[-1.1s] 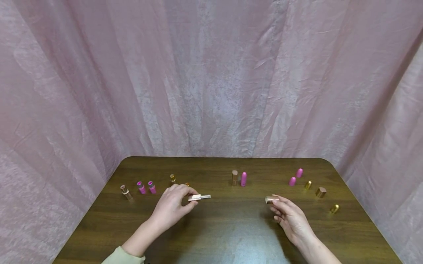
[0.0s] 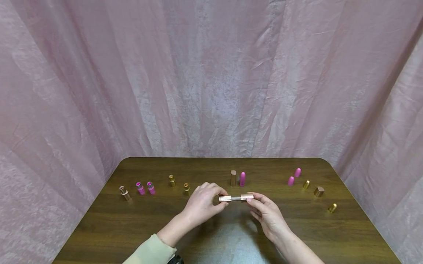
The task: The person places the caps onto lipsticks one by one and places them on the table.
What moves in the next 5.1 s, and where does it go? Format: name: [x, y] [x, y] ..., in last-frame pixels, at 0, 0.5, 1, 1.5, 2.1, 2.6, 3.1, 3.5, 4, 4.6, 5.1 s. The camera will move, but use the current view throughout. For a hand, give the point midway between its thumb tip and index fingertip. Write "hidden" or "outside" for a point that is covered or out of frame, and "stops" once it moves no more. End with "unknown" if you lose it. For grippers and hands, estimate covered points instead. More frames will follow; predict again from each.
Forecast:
rose-gold square lipstick base: [227, 199] [229, 199] [228, 201] [227, 202] [224, 187] [224, 182] stops
rose-gold square lipstick cap: [247, 197] [244, 198] [240, 199] [233, 200] [227, 183] [224, 175] stops
left hand: [225, 200] [227, 201] [228, 203] [228, 202] [224, 188] [222, 181] [222, 180] [220, 172] [221, 183] [236, 211] [252, 228]
right hand: [245, 196] [240, 197] [238, 197] [235, 198] [246, 197] [258, 200] [261, 201] [267, 198] [294, 194] [330, 197] [330, 203]

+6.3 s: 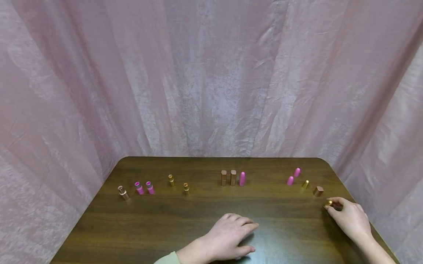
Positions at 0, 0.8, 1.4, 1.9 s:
gold bullet-shaped lipstick cap: [329, 204] [284, 197] [278, 198] [275, 198]
left hand: [254, 235] [226, 211] [188, 196] [184, 189]
right hand: [323, 202] [279, 194] [273, 196] [271, 196]

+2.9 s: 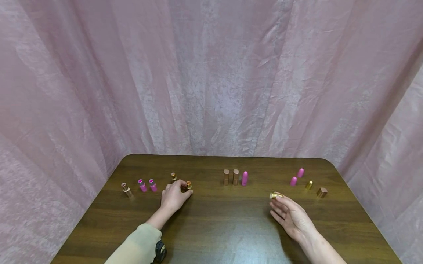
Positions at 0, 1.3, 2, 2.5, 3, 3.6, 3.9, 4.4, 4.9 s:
gold round lipstick base: [189, 187] [208, 192] [228, 197] [228, 198] [227, 199] [227, 202] [227, 203] [216, 190] [216, 180]
gold bullet-shaped lipstick cap: [275, 196] [268, 195] [246, 196] [239, 197] [237, 199] [235, 201] [233, 200] [218, 184] [216, 174]
left hand: [188, 188] [204, 193] [224, 197] [226, 199] [226, 200] [226, 203] [226, 203] [215, 190] [215, 180]
right hand: [275, 196] [264, 193] [246, 193] [240, 195] [239, 197] [237, 198] [233, 197] [240, 195] [260, 197]

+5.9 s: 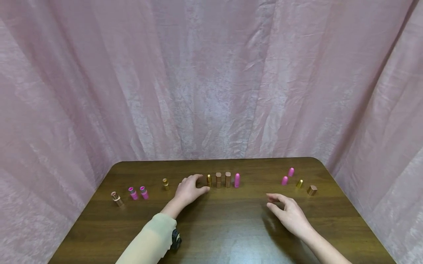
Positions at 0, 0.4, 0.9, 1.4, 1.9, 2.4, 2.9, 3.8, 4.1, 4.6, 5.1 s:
rose-gold square lipstick cap: [312, 190] [312, 190] [312, 190] [312, 190] [312, 190] [311, 190] [312, 189] [312, 189] [305, 190] [290, 194] [281, 198]
left hand: [204, 181] [199, 177] [201, 183] [217, 198] [239, 212] [252, 231] [256, 240] [252, 234] [247, 229] [239, 223] [222, 214]
right hand: [265, 197] [280, 194] [294, 189] [311, 183] [314, 184] [310, 187] [308, 188] [308, 186] [300, 188] [288, 194] [280, 198]

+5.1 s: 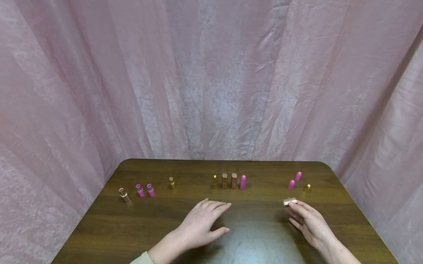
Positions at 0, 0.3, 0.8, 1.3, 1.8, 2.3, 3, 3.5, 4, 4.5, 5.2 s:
rose-gold square lipstick base: [124, 195] [124, 195] [124, 195] [124, 195] [124, 195] [123, 194] [123, 194] [119, 194] [134, 191] [168, 193] [199, 199]
rose-gold square lipstick cap: [290, 202] [286, 201] [275, 199] [265, 197] [266, 196] [265, 197] [265, 198] [267, 198] [268, 197] [270, 198] [263, 199]
left hand: [228, 215] [212, 207] [175, 192] [129, 191] [119, 194] [122, 194] [124, 196] [120, 197] [134, 194] [164, 198] [196, 201]
right hand: [288, 202] [284, 201] [272, 200] [263, 196] [263, 197] [263, 197] [263, 198] [264, 198] [266, 198] [267, 198] [260, 199]

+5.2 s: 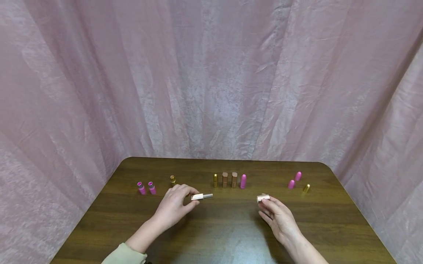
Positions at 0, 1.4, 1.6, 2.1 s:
rose-gold square lipstick base: [200, 197] [226, 204] [225, 206] [219, 203]
rose-gold square lipstick cap: [263, 198] [237, 201] [236, 203] [226, 201]
left hand: [197, 199] [225, 205] [225, 207] [219, 203]
right hand: [260, 198] [235, 201] [234, 201] [231, 201]

